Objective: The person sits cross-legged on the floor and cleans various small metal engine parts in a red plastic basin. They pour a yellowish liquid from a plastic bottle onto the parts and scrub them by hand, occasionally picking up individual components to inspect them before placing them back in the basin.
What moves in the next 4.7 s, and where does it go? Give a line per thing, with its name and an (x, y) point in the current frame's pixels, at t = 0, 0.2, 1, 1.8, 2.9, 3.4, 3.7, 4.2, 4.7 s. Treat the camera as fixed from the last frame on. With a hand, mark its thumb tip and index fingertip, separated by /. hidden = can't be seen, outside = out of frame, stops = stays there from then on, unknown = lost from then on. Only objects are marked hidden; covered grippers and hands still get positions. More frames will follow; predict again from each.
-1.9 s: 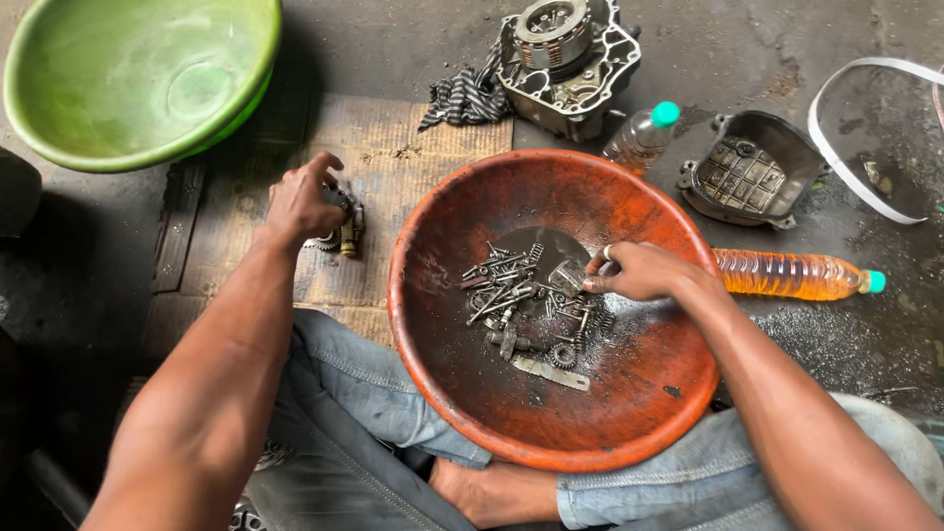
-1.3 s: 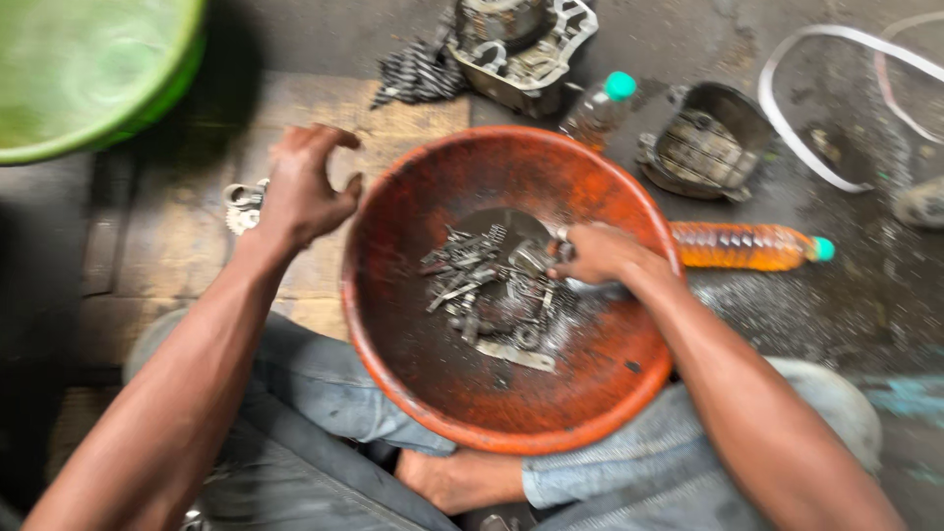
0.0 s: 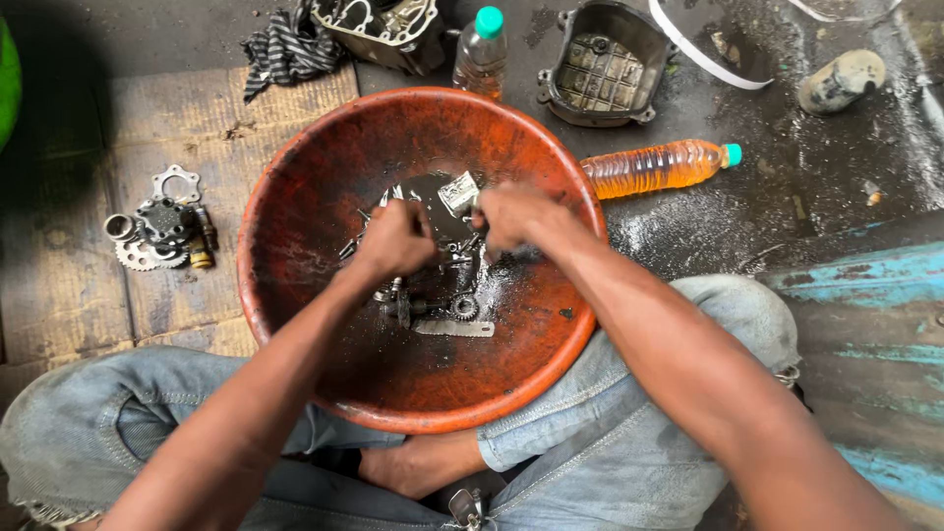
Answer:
bunch of small metal coil springs: hidden hidden hidden (360, 236) (350, 236) (339, 226) (339, 226) (343, 228) (375, 240)
left hand: (431, 248)/(422, 242) (419, 268)/(423, 251) (404, 271)/(413, 273) (351, 195)/(376, 219) (353, 199)/(352, 215) (330, 187)/(334, 207) (331, 186)/(336, 207) (335, 186)/(341, 205) (371, 203)/(383, 218)
right hand: (500, 251)/(493, 227) (499, 253)/(486, 233) (457, 261)/(453, 248) (438, 242)/(445, 242) (389, 234)/(390, 237) (403, 291)/(433, 286) (422, 284)/(420, 281) (385, 271)/(375, 249) (387, 213)/(386, 214)

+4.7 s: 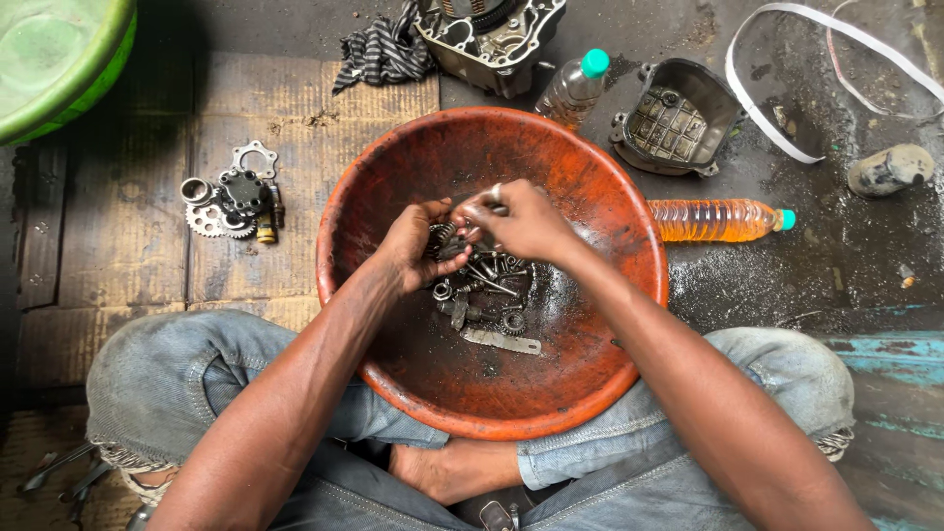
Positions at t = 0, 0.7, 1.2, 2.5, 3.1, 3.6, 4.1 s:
bunch of small metal coil springs: (443, 239) (428, 223) (422, 216) hidden (463, 228) (417, 217) (438, 227)
small rectangular metal block: (510, 214) (496, 221) hidden (549, 251) stops
left hand: (445, 202)/(455, 218) (433, 180)/(439, 199) (419, 179)/(426, 185) (461, 224)/(489, 225) (459, 213)/(480, 203) (399, 178)/(420, 192) (425, 193)/(445, 199)
right hand: (465, 215)/(459, 216) (509, 240)/(518, 212) (540, 285)/(544, 272) (469, 207)/(463, 235) (475, 189)/(480, 188) (481, 194)/(489, 209) (456, 193)/(450, 215)

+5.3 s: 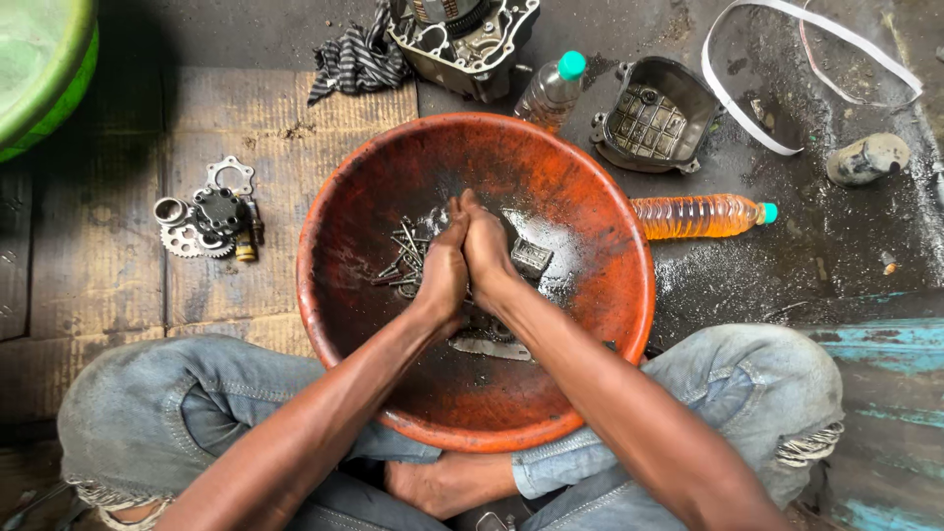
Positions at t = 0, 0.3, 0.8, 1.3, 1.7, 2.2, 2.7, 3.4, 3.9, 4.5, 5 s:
bunch of small metal coil springs: (448, 230) (455, 228) (446, 236) (417, 238) (411, 234) hidden hidden hidden hidden hidden (456, 247)
left hand: (452, 209)/(463, 198) (438, 215)/(457, 206) (445, 210)/(471, 207) (396, 196)/(424, 205) (400, 199)/(414, 203) (449, 227)/(471, 227) (458, 232)/(478, 218) (446, 217)/(474, 214) (443, 225)/(466, 202) (453, 205)/(476, 226) (444, 201)/(480, 206)
right hand: (462, 216)/(439, 219) (454, 210)/(436, 229) (461, 192)/(472, 182) (482, 209)/(492, 219) (447, 184)/(442, 191) (452, 228)/(441, 230) (474, 208)/(464, 210) (456, 206)/(452, 206) (459, 228)/(444, 245) (463, 210)/(454, 201) (497, 182)/(475, 191)

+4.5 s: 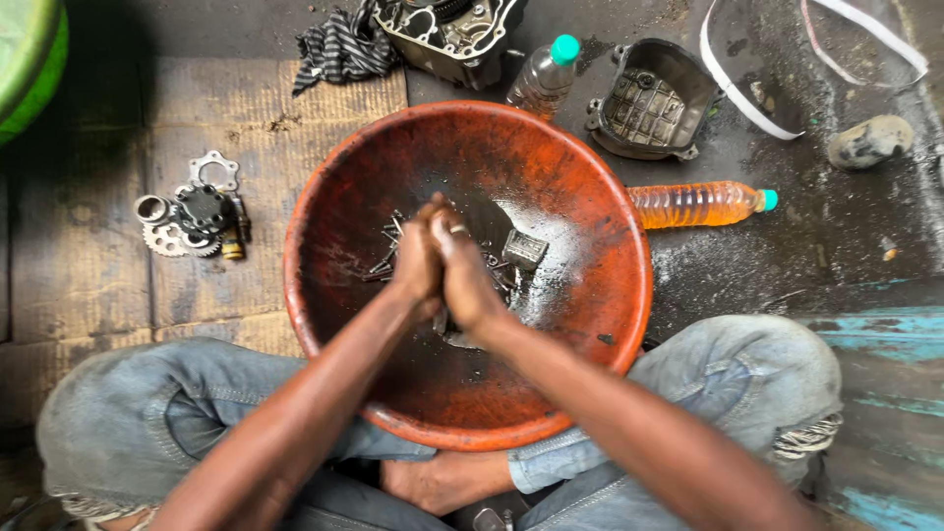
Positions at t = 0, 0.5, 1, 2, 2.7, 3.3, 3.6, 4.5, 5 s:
clear plastic bottle partly filled with yellow liquid: (541, 78) (541, 78) (541, 78) (553, 114) (571, 162) (578, 164) (581, 153) (593, 160) (600, 159)
bunch of small metal coil springs: hidden (451, 242) (431, 229) (425, 234) (429, 245) (434, 244) (426, 242) (440, 239) (439, 234)
left hand: (447, 199)/(471, 220) (437, 195)/(475, 199) (441, 221)/(446, 201) (435, 208)/(443, 207) (437, 203)/(447, 220) (443, 219)/(454, 217) (430, 199)/(451, 210) (446, 212)/(452, 210) (436, 213)/(447, 212)
right hand: (457, 205)/(448, 195) (492, 175)/(470, 184) (496, 215)/(478, 204) (570, 75)/(554, 74) (533, 208)/(532, 169) (546, 193)/(556, 149) (539, 180)/(538, 165) (559, 197)/(574, 150) (549, 174)/(561, 168)

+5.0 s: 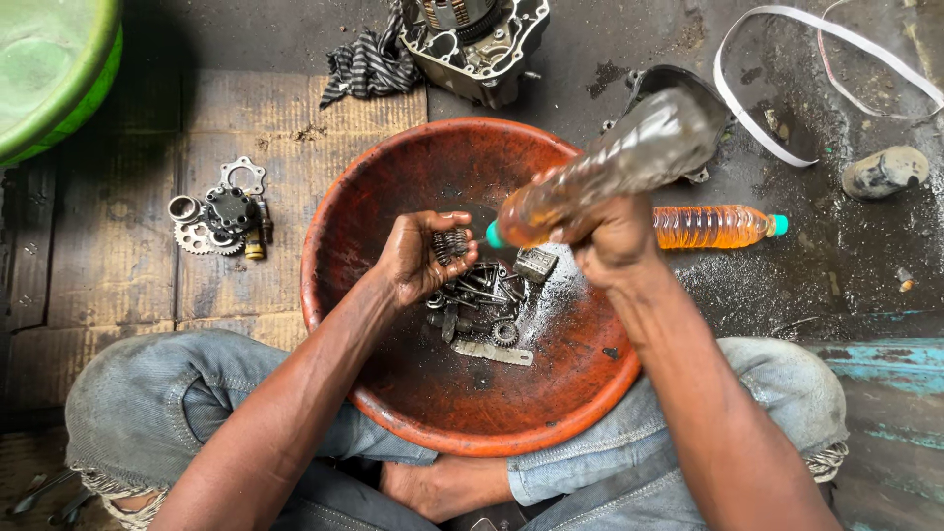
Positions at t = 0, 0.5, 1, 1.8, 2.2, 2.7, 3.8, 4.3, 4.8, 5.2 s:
clear plastic bottle partly filled with yellow liquid: (605, 171) (607, 170) (609, 168) (621, 161) (633, 158) (619, 152) (623, 173) (622, 174) (637, 175) (656, 165)
bunch of small metal coil springs: (451, 243) (443, 241) (440, 238) (467, 241) (461, 238) (458, 253) (462, 260) (473, 253) (494, 255) (490, 258)
left hand: (449, 223)/(460, 222) (450, 214)/(456, 210) (447, 208)/(457, 202) (487, 257)/(482, 190) (480, 261)/(470, 184) (472, 228)/(473, 228) (461, 231)/(472, 241) (481, 234)/(494, 229) (494, 225)/(515, 234) (499, 245)/(507, 234)
right hand: (558, 187)/(569, 180) (557, 196)/(565, 171) (570, 194)/(583, 161) (578, 177)/(584, 163) (578, 178)/(589, 172) (568, 189)/(570, 162) (571, 204)/(575, 177) (573, 206)/(579, 163) (593, 209)/(597, 148) (596, 207)/(601, 166)

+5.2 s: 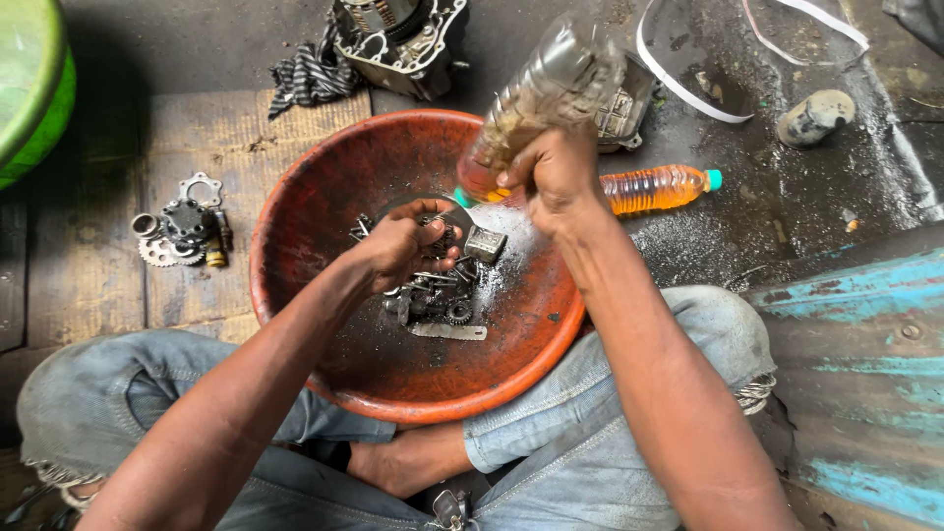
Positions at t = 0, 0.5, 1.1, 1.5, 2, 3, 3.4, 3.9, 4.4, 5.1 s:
clear plastic bottle partly filled with yellow liquid: (538, 115) (542, 121) (506, 85) (484, 82) stops
bunch of small metal coil springs: (435, 236) (420, 212) (369, 225) hidden hidden (184, 183) (144, 254) (168, 245) (155, 240) (132, 233)
left hand: (440, 223)/(451, 213) (437, 222)/(431, 168) (365, 247)/(384, 195) (380, 254)/(405, 237) (399, 236)/(414, 193) (223, 193)/(220, 172) (141, 233)/(140, 234) (150, 243)/(142, 231) (240, 214)/(253, 203) (390, 260)/(393, 236)
right hand: (508, 168)/(506, 129) (537, 122)/(539, 110) (532, 56)/(494, 80) (491, 127)/(487, 140) (451, 227)/(456, 201) (467, 245)/(465, 219) (468, 244)/(467, 216) (458, 244)/(459, 216) (454, 253)/(455, 223) (458, 253)/(449, 224)

